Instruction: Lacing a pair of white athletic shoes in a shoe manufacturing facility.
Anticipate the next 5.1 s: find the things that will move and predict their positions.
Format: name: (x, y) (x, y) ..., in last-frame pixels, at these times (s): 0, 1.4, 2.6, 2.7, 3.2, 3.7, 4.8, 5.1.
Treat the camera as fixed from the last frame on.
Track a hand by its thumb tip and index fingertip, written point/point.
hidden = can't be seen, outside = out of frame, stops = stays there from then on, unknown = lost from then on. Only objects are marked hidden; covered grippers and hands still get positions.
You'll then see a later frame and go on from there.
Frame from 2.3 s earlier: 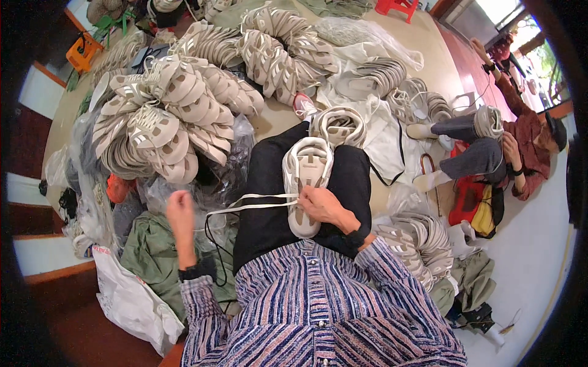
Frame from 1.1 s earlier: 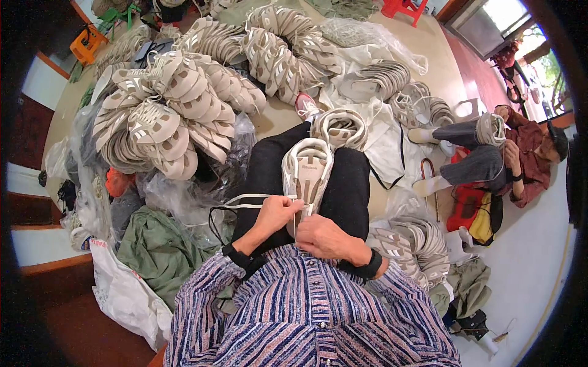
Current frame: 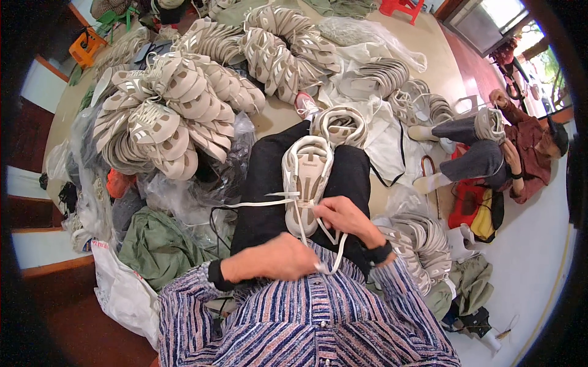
white and beige shoe upper: (306, 182) (312, 182) (314, 190) (316, 191) (355, 169) (363, 149) (352, 142) (372, 137)
white shoelace: (314, 248) (303, 204) (316, 200) (303, 184) (238, 193) (313, 167) hidden hidden
left hand: (308, 265)/(307, 263) (295, 202)/(287, 200) (313, 151)/(306, 143) (313, 150)/(307, 144) (329, 144)/(336, 140) (318, 162)/(314, 143) (294, 152)/(302, 143) (290, 179)/(288, 162)
right hand: (314, 212)/(318, 222) (316, 206)/(320, 199) (331, 206)/(334, 192) (322, 197)/(332, 174) (332, 169)/(364, 138) (381, 142)/(377, 120) (368, 164)/(371, 159) (371, 197)/(379, 187)

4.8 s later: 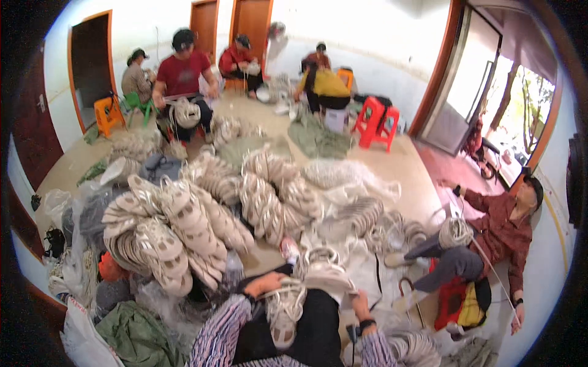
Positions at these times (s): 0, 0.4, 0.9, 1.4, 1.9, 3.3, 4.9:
white and beige shoe upper: (328, 280) (345, 274) stops
left hand: (279, 287)/(286, 279) (275, 308)/(274, 294) outside/(313, 363) (287, 349)/(287, 345) (277, 331)/(276, 323) (282, 283)/(279, 273) (286, 282)/(285, 273)
right hand: (349, 293)/(352, 288) (352, 321)/(359, 312) (366, 315)/(362, 313) (381, 340)/(382, 337) (305, 299)/(305, 290) (294, 323)/(292, 317) (282, 282)/(283, 272)

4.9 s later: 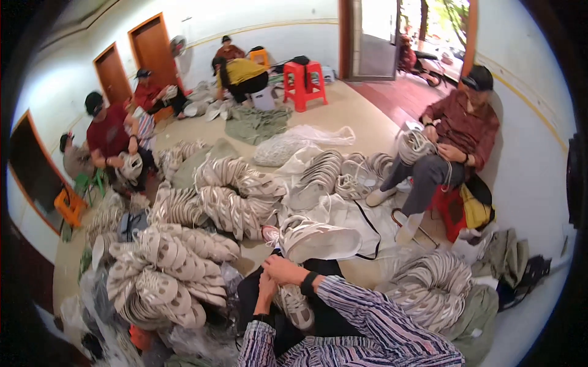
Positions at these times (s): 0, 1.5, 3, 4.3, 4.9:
stack of laced shoe uppers: (293, 301) (291, 290) (300, 293) (311, 288) (301, 301)
left hand: (278, 273)/(274, 265) (271, 266)/(282, 271) (281, 254)/(293, 261) (282, 304)/(282, 304) (285, 266)/(279, 270)
right hand: (272, 274)/(267, 266) (285, 272)/(281, 267) (298, 262)/(290, 254) (290, 247)/(287, 243) (292, 271)/(292, 264)

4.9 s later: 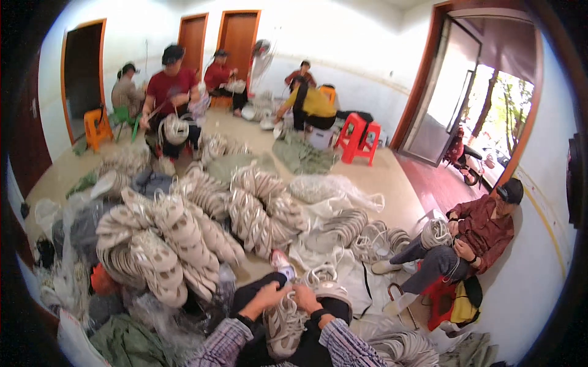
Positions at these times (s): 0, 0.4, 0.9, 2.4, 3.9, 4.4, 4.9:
stack of laced shoe uppers: (285, 324) (286, 322) (281, 323) (287, 312) (279, 312) stops
white shoelace: hidden hidden hidden (291, 324) (289, 326) (295, 341) (293, 345)
left hand: (289, 287)/(279, 289) (288, 292)/(286, 301) (285, 291)/(282, 294) (288, 329)/(288, 330) (295, 311)/(286, 311) (307, 359)/(308, 358) (280, 310)/(279, 305)
right hand: (290, 295)/(292, 289) (288, 291)/(295, 285) (285, 292)/(292, 287) (299, 322)/(294, 328) (288, 335)/(289, 336) (292, 311)/(293, 320) (294, 325)/(291, 328)

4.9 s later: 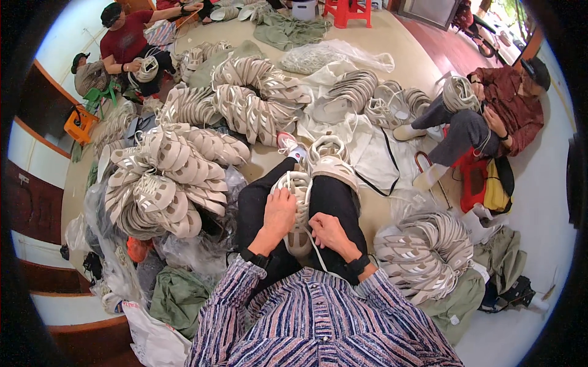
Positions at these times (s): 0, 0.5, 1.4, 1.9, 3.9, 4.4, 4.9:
white shoelace: (316, 248) (313, 245) (310, 243) (317, 250) (317, 226) (344, 218) (326, 210)
left hand: (294, 207)/(292, 202) (277, 204)/(272, 202) (289, 224)/(290, 224) (297, 226)/(299, 222) (317, 252)/(314, 251) (302, 233)/(306, 221) (291, 205)/(288, 201)
right hand: (312, 222)/(311, 227) (301, 216)/(299, 209) (304, 232)/(312, 235) (408, 165)/(399, 144) (319, 213)/(312, 208) (401, 222)/(398, 226) (327, 226)/(326, 216)

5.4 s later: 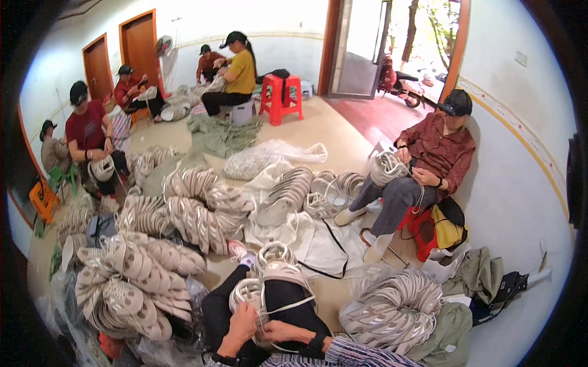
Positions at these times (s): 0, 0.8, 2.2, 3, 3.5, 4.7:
white shoelace: (288, 306) (290, 302) (289, 301) (298, 304) (290, 301) (292, 293)
left hand: (256, 315)/(253, 313) (274, 330)/(273, 327) (277, 346)/(275, 344) (252, 319)/(252, 316) (255, 327)/(254, 329) (264, 307)/(257, 301)
right hand: (260, 334)/(265, 336) (240, 310)/(246, 308) (239, 311)/(243, 314) (253, 332)/(260, 331) (318, 226)/(320, 211) (280, 309)/(279, 307)

